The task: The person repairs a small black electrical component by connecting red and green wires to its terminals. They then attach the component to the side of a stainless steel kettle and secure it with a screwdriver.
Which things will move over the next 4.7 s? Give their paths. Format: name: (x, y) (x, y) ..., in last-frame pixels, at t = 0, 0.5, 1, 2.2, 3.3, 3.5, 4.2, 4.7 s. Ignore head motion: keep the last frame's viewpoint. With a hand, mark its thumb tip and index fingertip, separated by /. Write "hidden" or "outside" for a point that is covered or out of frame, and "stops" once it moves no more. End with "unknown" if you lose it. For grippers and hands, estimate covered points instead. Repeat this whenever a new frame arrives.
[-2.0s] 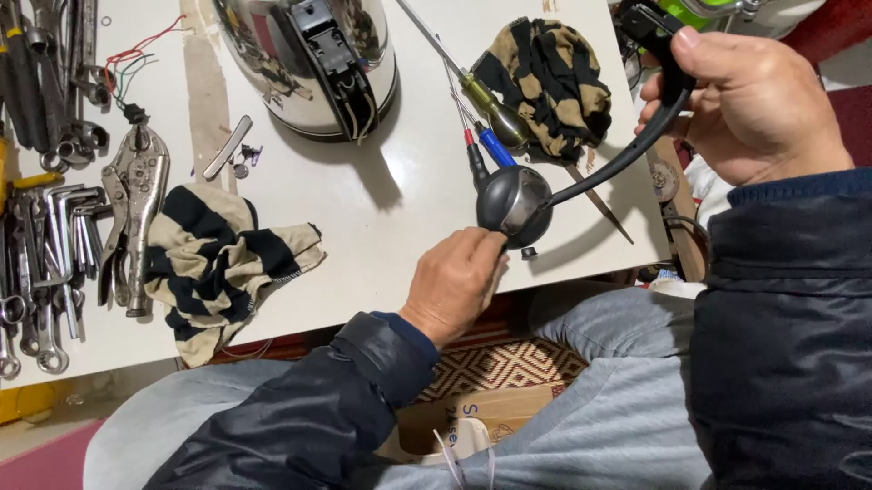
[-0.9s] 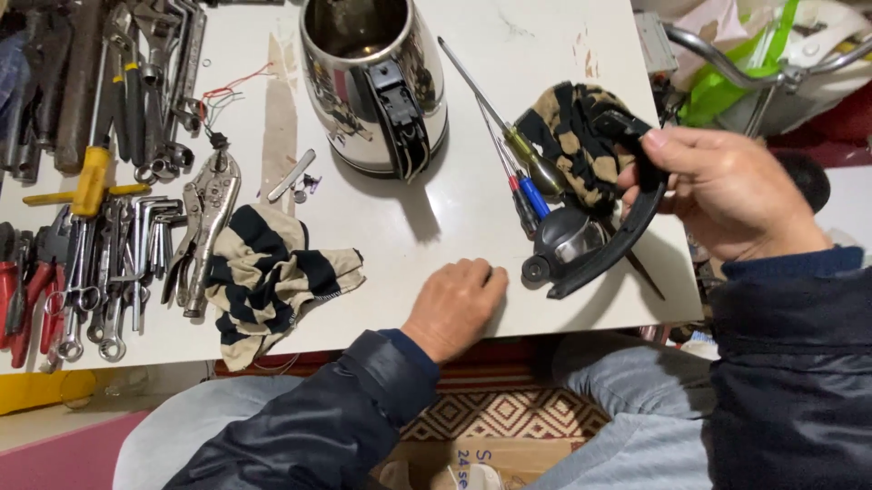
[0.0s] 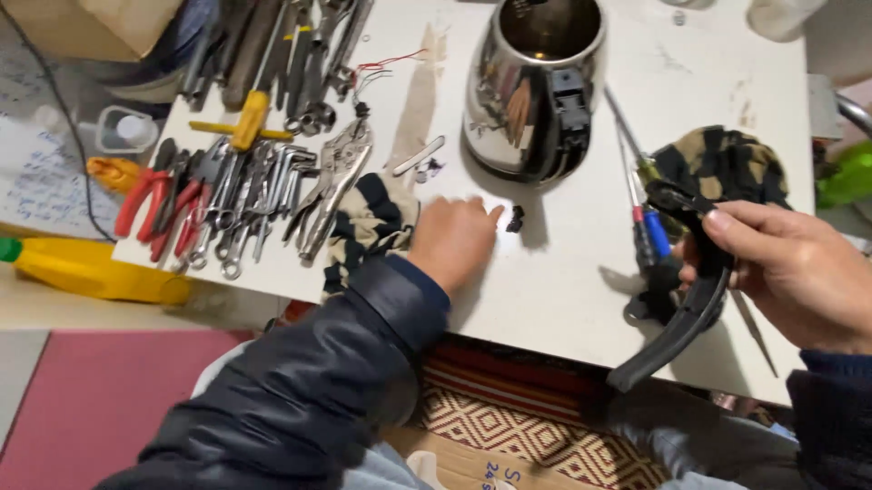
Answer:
curved black plastic kettle handle cover: (706, 293) (662, 293) (658, 281) (606, 248) (607, 282) (605, 266) (624, 268) (597, 279)
small black switch with red and green wires: (361, 108) (361, 108) (361, 108) hidden (542, 270) (533, 254) (484, 213) (495, 230)
left hand: (478, 225)/(492, 218) (408, 198)/(385, 164) (380, 159)/(368, 152) (358, 157)/(381, 136) (550, 287)/(562, 257) (541, 271)/(552, 245) (496, 225)/(500, 205) (513, 234)/(512, 232)
right hand: (706, 217)/(695, 245) (658, 240)/(656, 221) (656, 236)/(652, 217) (591, 281)/(602, 227) (570, 300)/(590, 250) (580, 287)/(601, 244) (593, 289)/(599, 219) (576, 310)/(581, 235)

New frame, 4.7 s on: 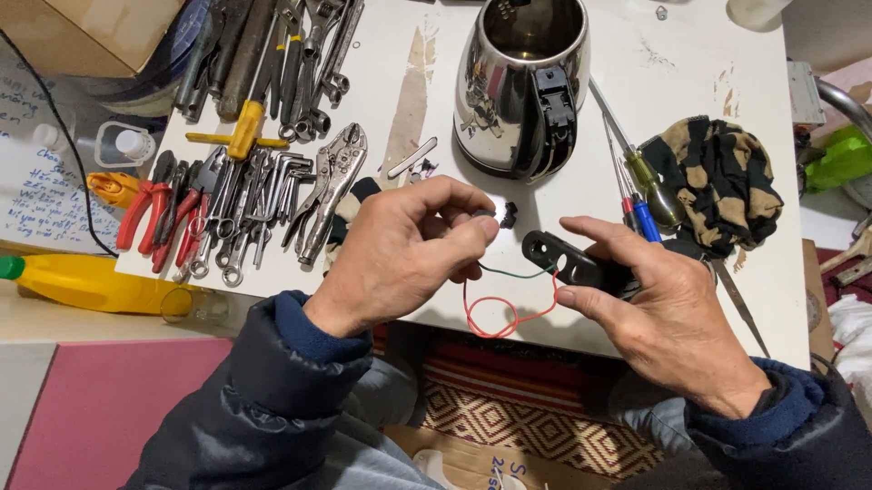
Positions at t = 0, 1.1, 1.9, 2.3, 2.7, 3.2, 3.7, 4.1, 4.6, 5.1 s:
curved black plastic kettle handle cover: (579, 267) (555, 292) (564, 289) (582, 280) (586, 278) (569, 277) (558, 269) (549, 266) (570, 291) (547, 294)
small black switch with red and green wires: (480, 225) (484, 229) (489, 235) (490, 209) (498, 211) (493, 206) (486, 207) (489, 214) (504, 222) (500, 218)
left hand: (493, 226)/(493, 225) (495, 189)/(500, 204) (494, 188)/(493, 189) (513, 198)/(538, 235) (514, 204)/(558, 222) (512, 198)/(566, 230) (523, 210)/(552, 231) (529, 222)/(556, 239) (537, 237)/(564, 260) (527, 228)/(551, 250)
right hand: (561, 297)/(562, 225) (548, 298)/(533, 291) (562, 276)/(537, 266) (579, 259)/(556, 245) (579, 260)/(557, 236) (577, 265)/(553, 234) (599, 246)/(573, 233) (570, 274)/(557, 252) (587, 274)/(565, 259) (567, 296)/(547, 289)

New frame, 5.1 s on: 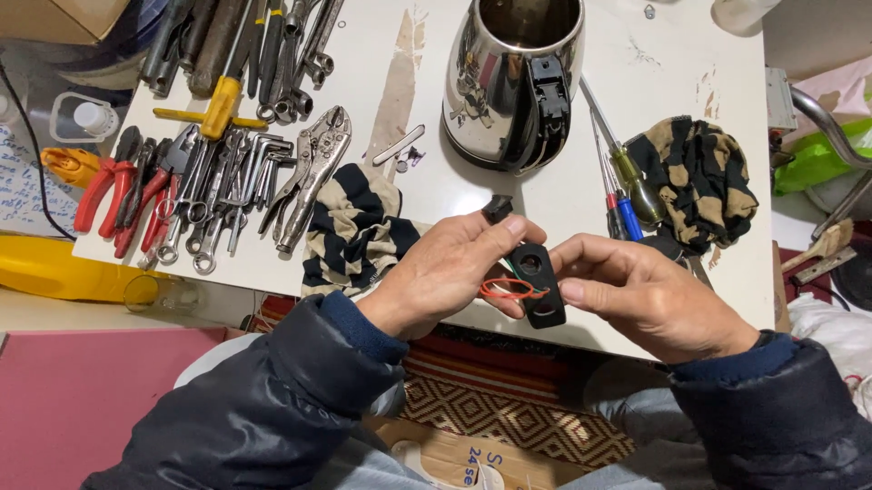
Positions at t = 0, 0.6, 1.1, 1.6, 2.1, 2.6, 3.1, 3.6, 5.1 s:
curved black plastic kettle handle cover: (541, 289) (532, 296) (514, 270) (522, 269) (533, 256) (542, 261) (519, 272) (525, 282) (530, 307)
small black switch with red and green wires: (497, 210) (503, 207) (506, 204) (526, 198) (528, 189) (526, 193) (511, 180) (530, 187) (537, 209)
left hand: (524, 220)/(544, 244) (522, 205)/(552, 233) (521, 204)/(548, 226) (522, 242)/(553, 211) (535, 261)/(551, 196) (533, 251)/(551, 204) (534, 218)/(545, 202) (546, 228)/(565, 218) (577, 272)/(581, 273)
right hand: (561, 291)/(540, 283) (546, 299)/(544, 304) (570, 259)/(562, 262) (547, 280)/(531, 259) (573, 261)/(577, 202) (571, 243)/(567, 226) (570, 250)/(567, 234) (578, 252)/(578, 253) (616, 269)/(628, 287)

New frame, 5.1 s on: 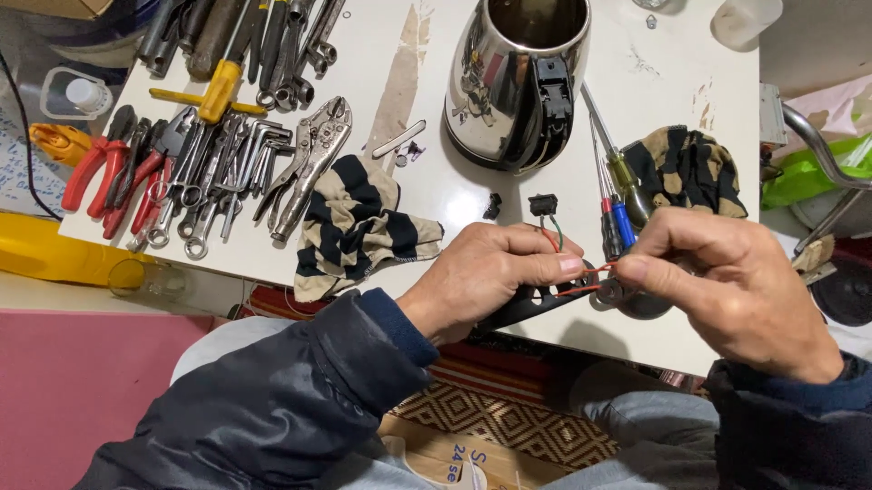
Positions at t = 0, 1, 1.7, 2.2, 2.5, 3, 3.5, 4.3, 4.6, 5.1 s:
curved black plastic kettle handle cover: (531, 302) (537, 299) (526, 289) (521, 283) (522, 277) (516, 274) (512, 261) (514, 263) (526, 259) (538, 264)
small black switch with red and green wires: (542, 206) (546, 204) (525, 191) (523, 181) (517, 176) (504, 175) (504, 176) (491, 167) (499, 171) (516, 176)
left hand: (580, 269)/(583, 271) (583, 270)/(580, 275) (571, 244)/(561, 267) (559, 241)/(560, 255) (558, 237)/(550, 252) (550, 232)/(550, 237) (528, 199)/(538, 215) (526, 197)/(536, 218) (534, 203)/(547, 222) (548, 211)/(560, 220)
right hand: (618, 268)/(628, 286) (647, 266)/(653, 264) (578, 304)/(602, 291) (621, 247)/(617, 229) (660, 248)/(604, 231) (571, 296)/(564, 272) (601, 298)/(580, 261) (567, 302)/(557, 314) (622, 242)/(608, 238) (615, 238)/(603, 239)

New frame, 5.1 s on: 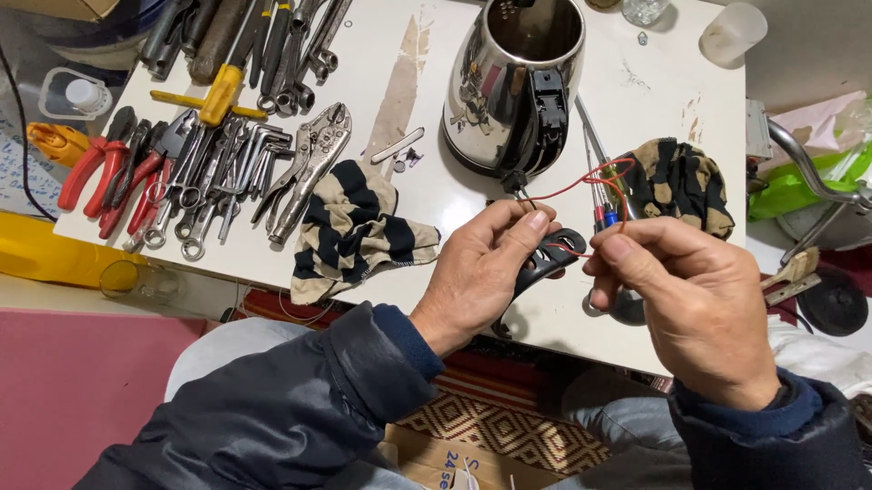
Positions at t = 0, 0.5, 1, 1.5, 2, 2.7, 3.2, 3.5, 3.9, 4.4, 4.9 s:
curved black plastic kettle handle cover: (534, 267) (546, 270) (534, 276) (522, 284) (518, 278) (526, 284) (535, 263) (529, 256) (521, 248) (555, 283) (569, 290)
small black switch with red and green wires: (514, 181) (511, 189) (493, 203) (489, 214) (463, 215) (468, 224) (454, 239) (471, 228) (475, 195) (528, 181) (559, 184)
left hand: (543, 215)/(555, 224) (555, 249)/(562, 228) (534, 247)/(549, 238) (562, 244)/(564, 239) (550, 236)/(555, 236) (555, 245)/(564, 243) (572, 279)/(571, 227) (562, 263)/(556, 220) (556, 256)/(547, 200) (578, 307)/(595, 252) (578, 321)/(587, 244)
right hand: (607, 242)/(596, 244) (575, 254)/(566, 253) (549, 257)/(550, 242) (550, 263)/(534, 249) (539, 280)/(551, 242) (544, 283)/(542, 285) (559, 267)/(545, 268) (566, 259)/(558, 274) (578, 271)/(577, 276) (574, 259)/(568, 228) (598, 249)/(590, 243)

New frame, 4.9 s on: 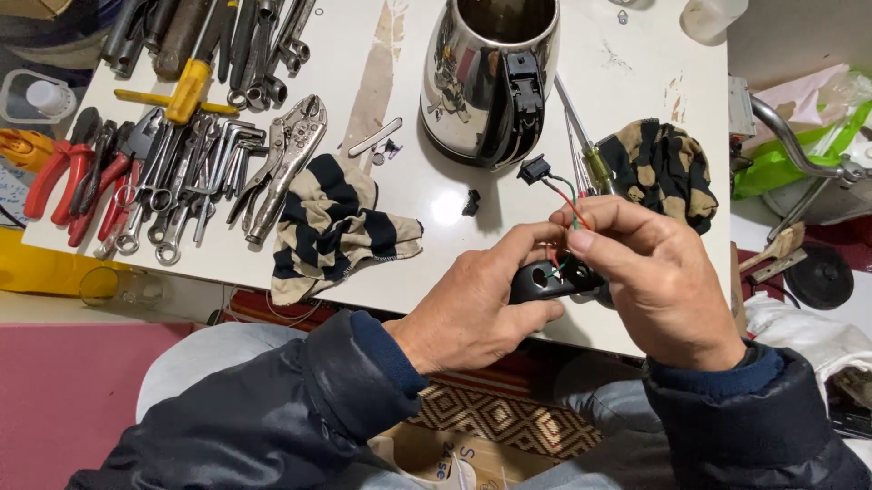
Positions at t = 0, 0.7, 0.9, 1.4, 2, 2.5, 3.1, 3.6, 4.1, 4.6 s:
curved black plastic kettle handle cover: (548, 279) (533, 272) (531, 251) (530, 250) (539, 247) (540, 243) (525, 244) (496, 246) (489, 253) (482, 252)
small black switch with red and green wires: (534, 170) (501, 208) (486, 182) (486, 182) (485, 172) (475, 176) (482, 173) (480, 176) (526, 179) (502, 205)
left hand: (557, 310)/(565, 230) (554, 298)/(548, 235) (554, 274)/(551, 206) (562, 277)/(558, 225) (556, 280)/(547, 183) (560, 276)/(564, 201) (543, 265)/(521, 166) (527, 248)/(522, 187) (503, 210)/(554, 194) (510, 201)/(520, 220)
right hand: (575, 236)/(568, 229) (551, 261)/(548, 256) (558, 257)/(551, 201) (564, 261)/(542, 198) (560, 270)/(560, 201) (553, 263)/(554, 198) (559, 250)/(573, 201) (556, 244)/(552, 243) (536, 281)/(540, 273) (528, 280)/(518, 257)

